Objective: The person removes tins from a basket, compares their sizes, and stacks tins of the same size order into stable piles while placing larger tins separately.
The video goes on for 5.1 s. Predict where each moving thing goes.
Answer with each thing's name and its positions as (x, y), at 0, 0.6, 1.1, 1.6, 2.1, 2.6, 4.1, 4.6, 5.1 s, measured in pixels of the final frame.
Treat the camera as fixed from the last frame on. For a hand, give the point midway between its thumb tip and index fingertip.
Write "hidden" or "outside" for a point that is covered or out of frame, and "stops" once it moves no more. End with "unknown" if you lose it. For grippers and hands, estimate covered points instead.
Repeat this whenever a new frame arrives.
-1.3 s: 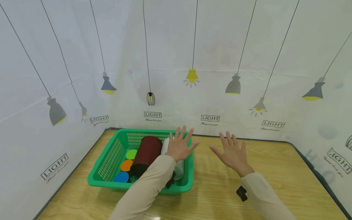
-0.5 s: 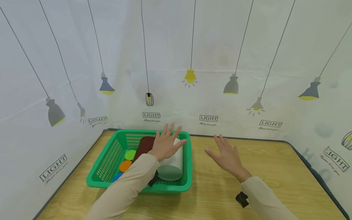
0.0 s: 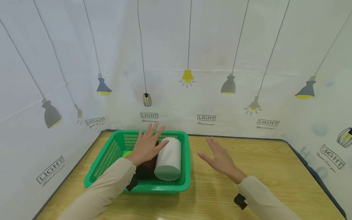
left hand: (167, 132) (137, 137) (119, 140) (106, 145) (104, 150) (106, 151) stops
right hand: (202, 143) (191, 144) (178, 142) (172, 138) (170, 134) (171, 132) (173, 135) (171, 138) (170, 141)

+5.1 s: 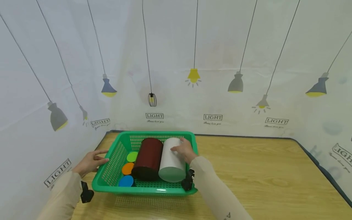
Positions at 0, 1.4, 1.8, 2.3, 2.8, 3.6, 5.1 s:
large white tin: (173, 159) (171, 160) (171, 159) (171, 160) (172, 158) (171, 147) (224, 134)
right hand: (177, 141) (175, 147) (176, 145) (176, 146) (174, 144) (178, 134) (233, 124)

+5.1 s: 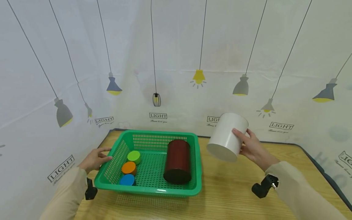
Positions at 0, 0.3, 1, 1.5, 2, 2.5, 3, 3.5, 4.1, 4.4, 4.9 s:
large white tin: (228, 137) (245, 142) (270, 151) (270, 154) stops
right hand: (237, 127) (253, 132) (276, 145) (273, 144) (271, 147) (272, 149) (273, 152) (282, 151) (255, 144) (231, 141) (195, 143)

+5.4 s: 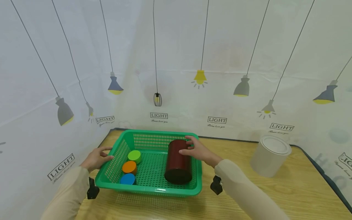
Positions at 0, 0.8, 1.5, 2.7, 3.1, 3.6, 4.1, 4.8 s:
large dark red tin: (179, 162) (178, 162) (171, 161) (173, 160) (175, 160) (174, 161) (174, 162) (172, 158)
right hand: (183, 141) (179, 143) (174, 145) (177, 143) (175, 145) (175, 147) (175, 148) (172, 145)

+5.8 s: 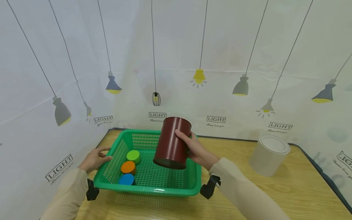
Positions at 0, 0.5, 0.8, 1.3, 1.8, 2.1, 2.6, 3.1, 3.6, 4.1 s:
large dark red tin: (173, 143) (197, 144) (223, 148) (258, 161) (286, 172) (292, 178) (292, 182) (292, 185) (292, 183) (291, 180)
right hand: (181, 129) (205, 131) (228, 134) (264, 147) (292, 159) (295, 162) (300, 170) (300, 173) (297, 174) (295, 173)

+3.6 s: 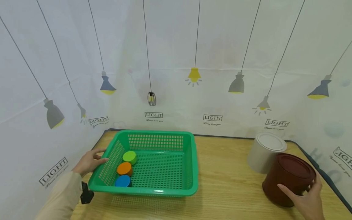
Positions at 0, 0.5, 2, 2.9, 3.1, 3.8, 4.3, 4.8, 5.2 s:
right hand: (294, 171) (291, 170) (305, 153) (228, 137) (212, 137) (164, 138) (152, 135) (146, 143) (135, 155)

